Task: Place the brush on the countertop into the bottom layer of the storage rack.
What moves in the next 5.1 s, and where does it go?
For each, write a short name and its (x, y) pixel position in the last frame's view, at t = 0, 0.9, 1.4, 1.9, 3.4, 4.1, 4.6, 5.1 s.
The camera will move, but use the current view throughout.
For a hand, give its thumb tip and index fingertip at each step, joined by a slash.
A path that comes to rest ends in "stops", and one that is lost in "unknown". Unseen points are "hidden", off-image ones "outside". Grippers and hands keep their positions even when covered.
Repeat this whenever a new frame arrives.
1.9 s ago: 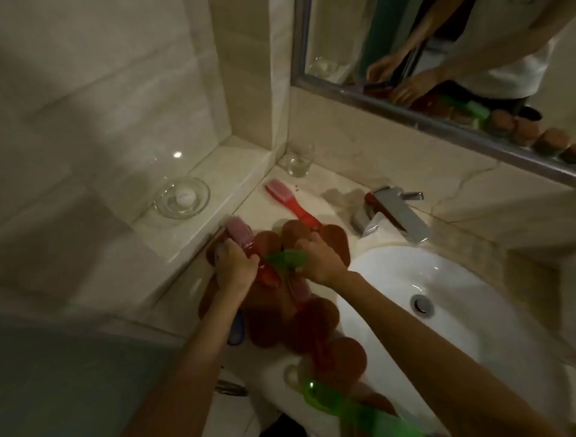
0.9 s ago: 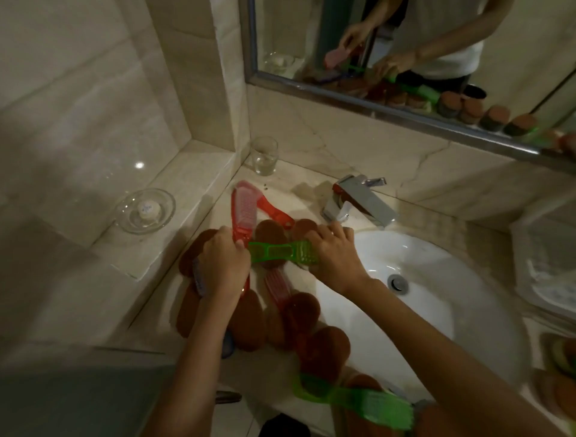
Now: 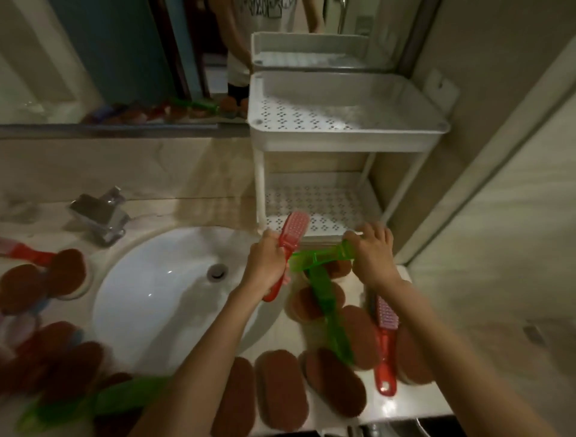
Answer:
red brush: (285, 250) (291, 207) (286, 204) (275, 199) (276, 203) stops
green brush: (328, 255) (318, 222) (309, 209) (292, 206) (292, 198) stops
red brush: (23, 252) (23, 252) (23, 252) (23, 252) (23, 252) (17, 251) outside outside
left hand: (277, 243)/(284, 244) (284, 203)/(273, 196) (274, 199)/(267, 196) (278, 201)/(264, 190) outside outside outside outside
right hand: (358, 248)/(345, 229) (332, 207)/(326, 182) (319, 202)/(329, 186) (297, 200)/(294, 201) (48, 270)/(49, 273) (30, 257)/(53, 250) (9, 239)/(7, 235) outside

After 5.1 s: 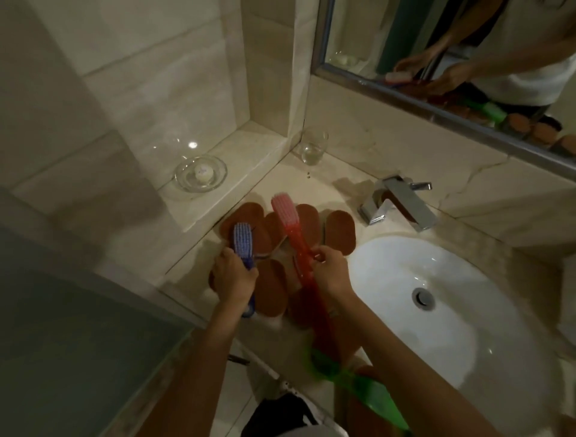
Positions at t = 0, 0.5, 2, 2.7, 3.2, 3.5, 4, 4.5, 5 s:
red brush: (295, 234) (300, 242) outside outside outside stops
blue brush: (246, 266) (253, 254) outside outside outside outside outside stops
left hand: (255, 270)/(233, 254) (248, 252)/(243, 259) outside outside outside outside outside outside outside
right hand: (310, 257)/(302, 253) (317, 261)/(311, 263) outside outside outside outside outside outside outside

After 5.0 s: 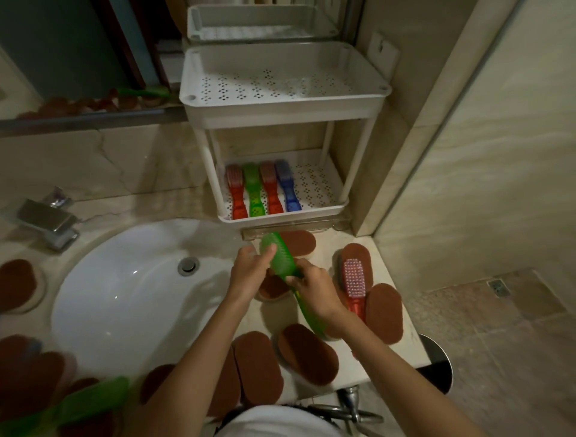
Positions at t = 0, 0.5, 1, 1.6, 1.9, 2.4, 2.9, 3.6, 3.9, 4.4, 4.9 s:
green brush: (293, 279) (290, 288) (278, 273) (266, 210) (267, 214) (274, 184) (315, 179) (319, 176) (319, 180) (317, 177) (317, 176)
red brush: (356, 297) (357, 307) (335, 253) (309, 186) (303, 186) stops
left hand: (275, 244)/(263, 245) (285, 243)/(284, 245) (284, 225)/(284, 228) (259, 179)/(252, 181) (263, 180)/(251, 185) (263, 171)/(254, 170) (272, 190)/(271, 182) (282, 197)/(294, 185) (284, 202)/(300, 191) (289, 206)/(301, 188) (282, 194)/(290, 180)
right hand: (287, 277)/(287, 267) (343, 291)/(365, 277) (322, 251)/(337, 234) (298, 180)/(311, 170) (298, 178)/(309, 171) (278, 204)/(291, 193) (311, 181)/(316, 183) (316, 181)/(318, 185) (325, 187)/(325, 186) (316, 183)/(318, 186) (320, 188)/(318, 187)

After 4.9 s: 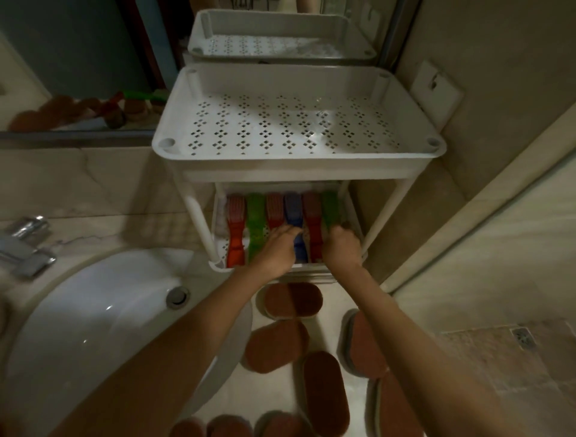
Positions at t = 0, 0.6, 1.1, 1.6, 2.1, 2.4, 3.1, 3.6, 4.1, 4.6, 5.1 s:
red brush: hidden outside outside outside outside (10, 365) (260, 260) (273, 238) (269, 250) (269, 257) (271, 255)
green brush: hidden outside outside outside outside (76, 366) (323, 237) (324, 207) (311, 228) (310, 242) (310, 244)
left hand: (287, 242)/(299, 224) (52, 416)/(71, 396) outside outside outside (29, 383)/(41, 348) (265, 261)/(288, 240) (282, 240)/(295, 221) (291, 254)/(276, 228) (280, 254)/(268, 234) (277, 256)/(267, 229)
right hand: (333, 239)/(332, 235) (131, 370)/(128, 352) outside outside outside/(10, 376) (98, 364)/(114, 331) (320, 248)/(320, 235) (315, 212)/(312, 199) (310, 232)/(301, 230) (316, 241)/(300, 236) (313, 252)/(304, 235)

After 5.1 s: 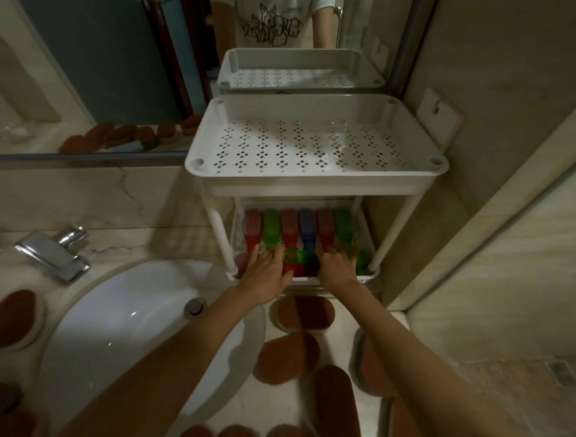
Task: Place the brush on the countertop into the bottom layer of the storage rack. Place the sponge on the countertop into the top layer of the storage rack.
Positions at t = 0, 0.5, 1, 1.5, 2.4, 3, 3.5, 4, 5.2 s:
brown and pink oval sponge: outside outside outside outside (203, 111) (249, 139) (240, 122) stops
brown and gray oval sponge: outside outside outside outside (292, 104) (300, 138) (282, 119) stops
left hand: (290, 268)/(281, 243) (163, 325)/(172, 322) outside outside (230, 91)/(178, 26) (252, 149)/(246, 137) (259, 137)/(245, 113) (257, 135)/(241, 110) outside
right hand: (325, 266)/(317, 250) (211, 352)/(202, 321) outside outside (264, 111)/(295, 35) (285, 154)/(291, 130) (271, 146)/(272, 103) (268, 151)/(271, 109) outside

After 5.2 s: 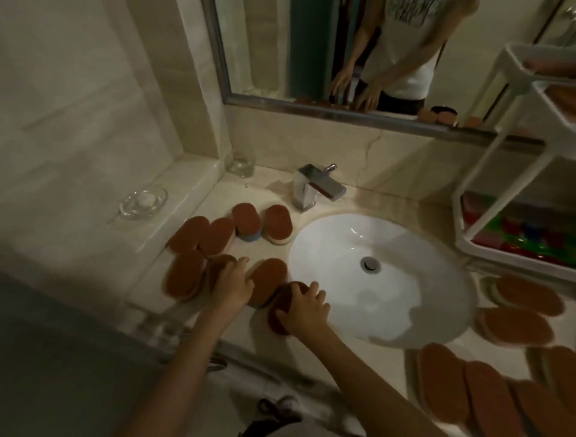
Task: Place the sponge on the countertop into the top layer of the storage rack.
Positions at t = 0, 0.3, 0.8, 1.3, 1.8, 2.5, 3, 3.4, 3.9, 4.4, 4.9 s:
brown and gray oval sponge: (265, 281) (268, 277) (288, 251) (481, 113) outside outside outside outside outside outside outside
brown oval sponge: (287, 306) (296, 308) (324, 275) (543, 123) outside outside outside outside outside outside outside
left hand: (248, 276)/(245, 256) (273, 284)/(266, 266) (298, 266)/(283, 248) (496, 128)/(475, 102) outside outside outside outside outside outside outside
right hand: (280, 306)/(293, 285) (285, 324)/(294, 287) (312, 294)/(327, 261) (518, 153)/(553, 107) outside outside outside outside outside outside outside

